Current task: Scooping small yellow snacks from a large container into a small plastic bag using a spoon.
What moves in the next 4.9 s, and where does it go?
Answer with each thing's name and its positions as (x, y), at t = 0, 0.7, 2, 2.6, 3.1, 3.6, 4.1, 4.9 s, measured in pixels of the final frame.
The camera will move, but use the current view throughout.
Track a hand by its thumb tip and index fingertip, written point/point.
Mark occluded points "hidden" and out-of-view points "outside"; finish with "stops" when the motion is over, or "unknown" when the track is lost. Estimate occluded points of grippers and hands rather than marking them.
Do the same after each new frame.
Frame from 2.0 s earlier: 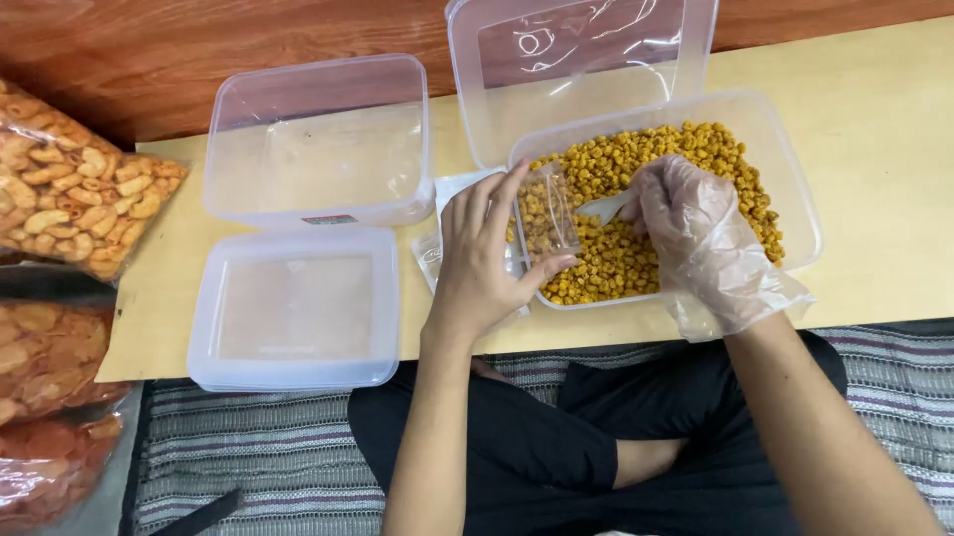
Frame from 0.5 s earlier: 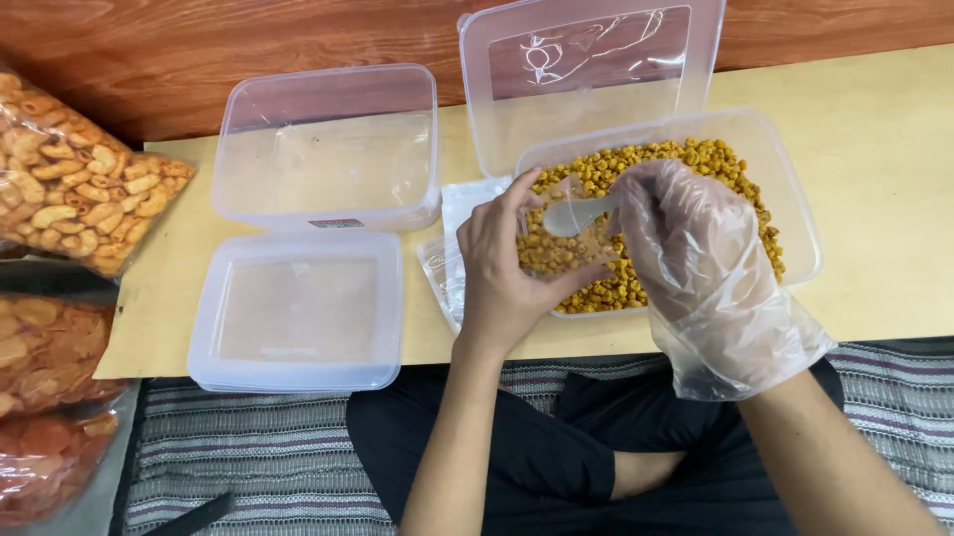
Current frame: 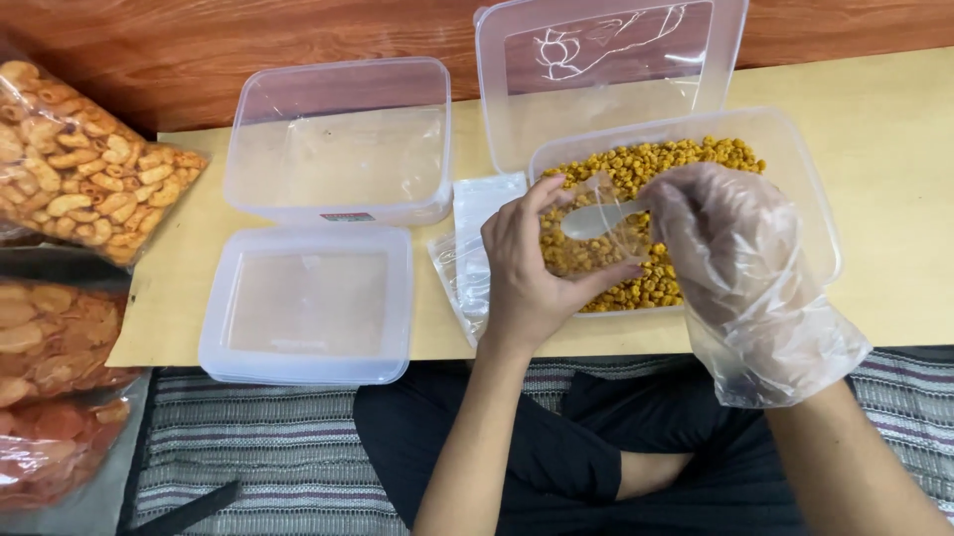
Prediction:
small clear plastic zip bag: (587, 235) (580, 228) (554, 237) (560, 235) (580, 235) (576, 239) (576, 234) (564, 229)
white plastic spoon: (614, 214) (688, 200) (635, 205) (636, 208) (612, 215) (637, 216) (620, 222) (595, 211)
left hand: (643, 275)/(562, 177) (634, 279)/(571, 189) (602, 279)/(547, 199) (605, 282)/(548, 196) (606, 283)/(543, 173) (599, 287)/(557, 200) (601, 293)/(553, 196) (550, 264)/(523, 229)
right hand: (669, 195)/(646, 195) (743, 189)/(716, 195) (682, 181)/(670, 194) (680, 187)/(660, 197) (652, 201)/(632, 205) (702, 205)/(681, 201) (678, 210)/(670, 200) (647, 173)/(634, 189)

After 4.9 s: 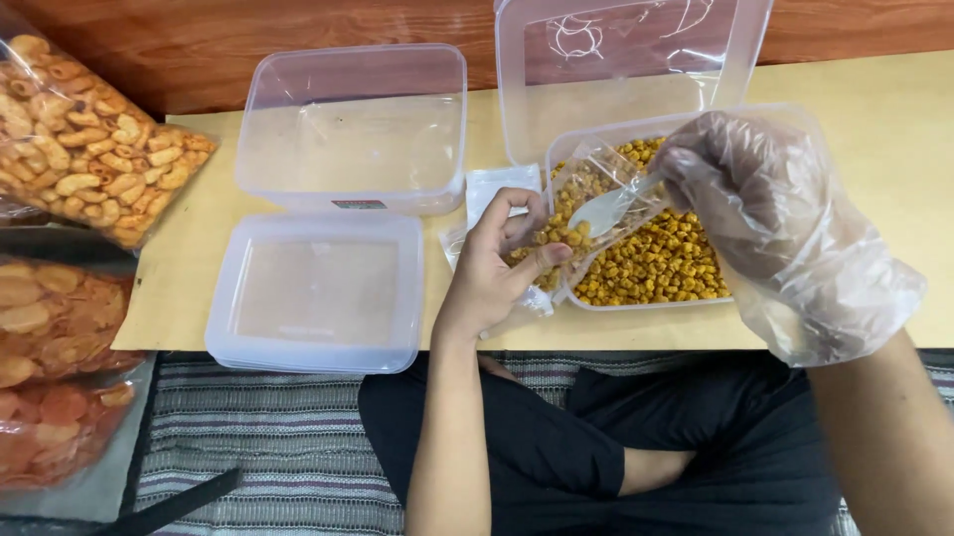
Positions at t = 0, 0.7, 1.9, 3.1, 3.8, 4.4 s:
small clear plastic zip bag: (584, 220) (576, 224) (588, 229) (608, 220) (595, 231) (591, 229)
white plastic spoon: (619, 201) (617, 202) (637, 218) (656, 225) (657, 218) (637, 234)
left hand: (568, 255)/(542, 219) (546, 258)/(547, 215) (571, 311)/(535, 200) (590, 297)/(524, 205) (578, 285)/(536, 219) (578, 278)/(538, 217)
right hand: (674, 163)/(660, 180) (660, 161)/(654, 163) (650, 195)/(650, 189) (693, 204)/(692, 202) (727, 223)/(706, 211) (690, 232)/(666, 230)

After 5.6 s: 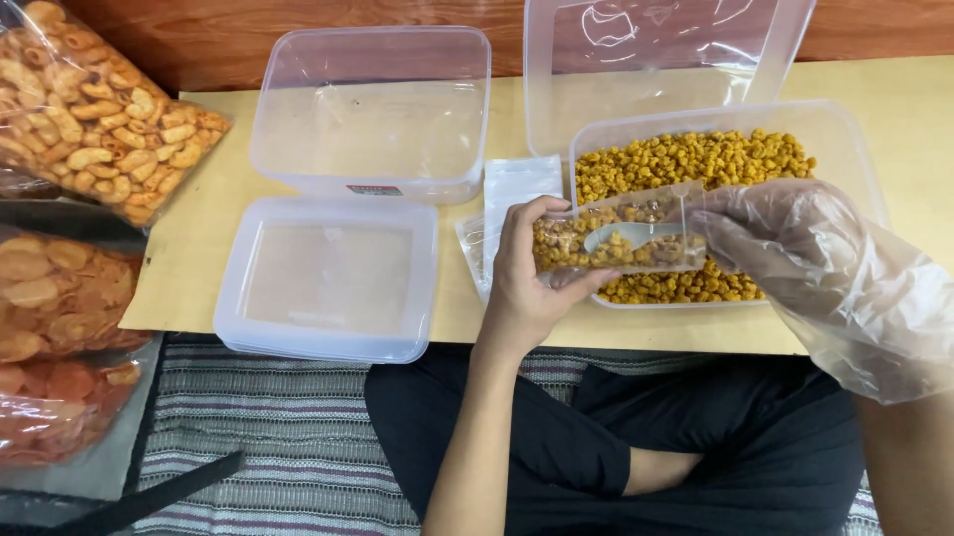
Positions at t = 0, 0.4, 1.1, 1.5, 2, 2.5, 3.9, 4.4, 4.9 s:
small clear plastic zip bag: (619, 232) (621, 233) (621, 240) (621, 228) (616, 221) (612, 227) (588, 231) (597, 243) (588, 236)
white plastic spoon: (644, 232) (628, 238) (624, 241) (632, 222) (666, 201) (648, 229) (708, 211) (669, 212) (744, 179)
left hand: (614, 275)/(564, 204) (618, 270)/(578, 206) (611, 269)/(584, 213) (617, 270)/(571, 205) (604, 268)/(564, 205) (604, 268)/(563, 215) (571, 295)/(531, 214) (581, 296)/(551, 218) (576, 283)/(546, 221)
right hand: (709, 235)/(688, 227) (705, 250)/(700, 247) (686, 261)/(650, 244) (698, 237)/(694, 217) (730, 203)/(719, 188) (708, 243)/(699, 220) (761, 213)/(740, 220) (711, 203)/(686, 203) (791, 151)/(760, 185)

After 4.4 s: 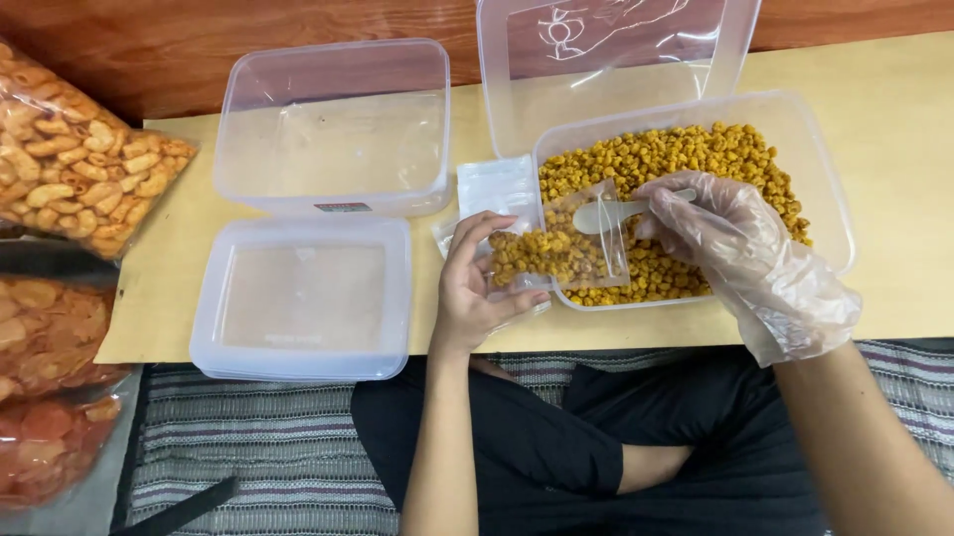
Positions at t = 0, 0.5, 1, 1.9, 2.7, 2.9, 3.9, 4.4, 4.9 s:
small clear plastic zip bag: (560, 246) (550, 239) (551, 235) (552, 232) (550, 233) (549, 229) stops
white plastic spoon: (626, 210) (692, 173) (639, 203) (634, 197) (640, 204) (662, 182) (656, 187) (609, 201) (590, 190)
left hand: (548, 298)/(514, 224) (543, 286)/(508, 227) stops
right hand: (665, 199)/(642, 201) (733, 144)/(708, 178) (675, 180)/(648, 194) (674, 169)/(651, 179) (680, 175)/(654, 190) (713, 157)/(697, 167) (712, 157)/(691, 170) (645, 173)/(640, 201) (633, 173)/(621, 173)

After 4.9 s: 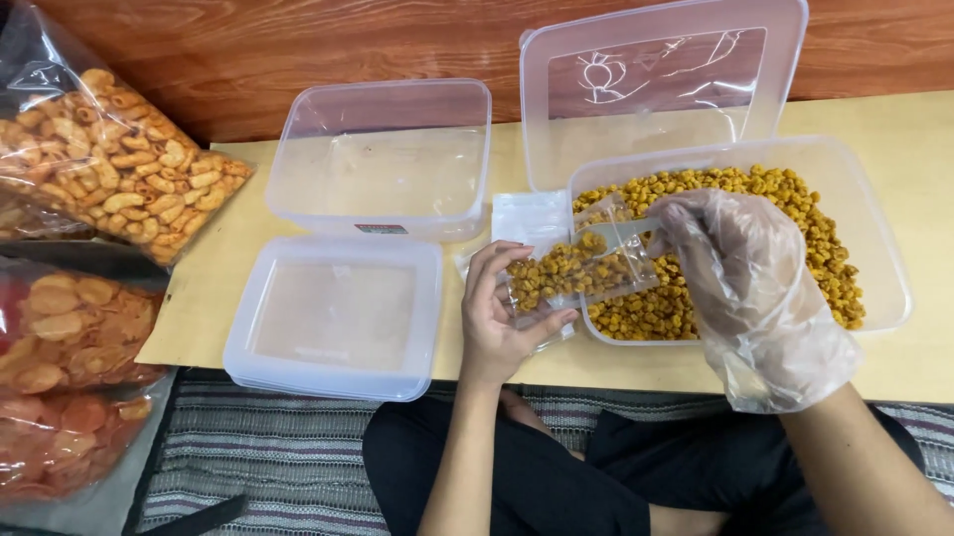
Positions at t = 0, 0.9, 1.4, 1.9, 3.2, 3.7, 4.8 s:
white plastic spoon: (626, 229) (611, 249) (603, 251) (593, 257) (596, 259) (636, 243) (615, 242)
left hand: (573, 316)/(530, 253) (562, 309)/(522, 250) (563, 314)/(491, 232) (549, 302)/(499, 250) (498, 276)/(517, 257) (567, 316)/(521, 260) (566, 322)/(506, 243)
right hand: (671, 215)/(658, 214) (665, 249)/(646, 259) (661, 235)/(641, 243) (641, 246)/(627, 250) (635, 261)/(630, 256) (707, 233)/(687, 231) (674, 222)/(650, 207)

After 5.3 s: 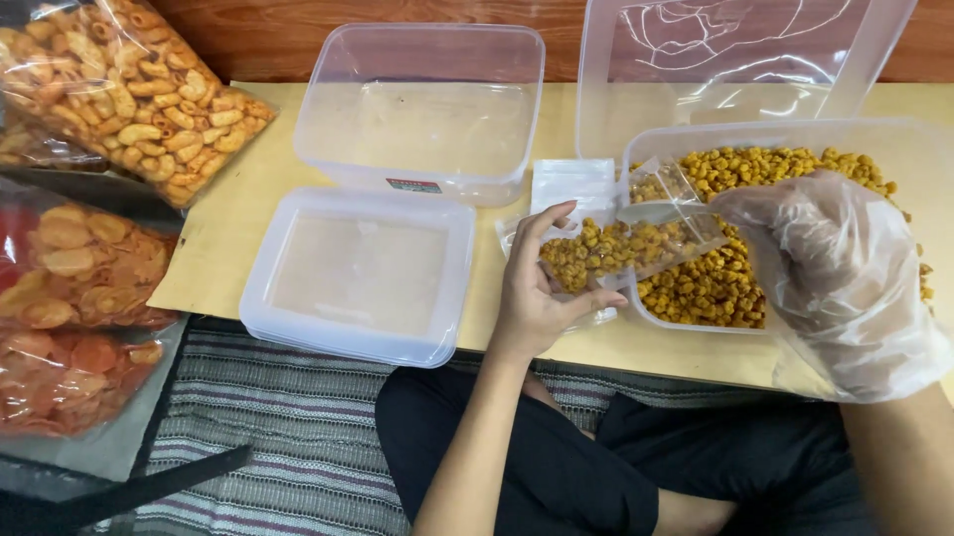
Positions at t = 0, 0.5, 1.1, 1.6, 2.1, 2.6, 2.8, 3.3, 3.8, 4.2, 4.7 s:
white plastic spoon: (677, 211) (673, 235) (810, 212) (822, 181) (746, 206) (742, 208) (726, 218) (772, 201) (789, 176) (783, 179) (727, 190)
left hand: (628, 298)/(568, 203) (627, 302)/(594, 206) (615, 295)/(587, 212) (623, 297)/(588, 207) (626, 300)/(585, 210) (623, 295)/(587, 208) (629, 293)/(585, 208) (621, 293)/(585, 208) (622, 289)/(585, 208) (621, 289)/(589, 211) (626, 292)/(595, 220)
right hand: (759, 202)/(745, 203) (743, 223)/(722, 219) (879, 206)/(882, 197) (848, 171)/(825, 186) (805, 178)/(771, 195) (791, 184)/(758, 203) (757, 195)/(730, 217) (831, 164)/(818, 184) (862, 130)/(838, 145) (854, 135)/(829, 153) (801, 151)/(765, 179)

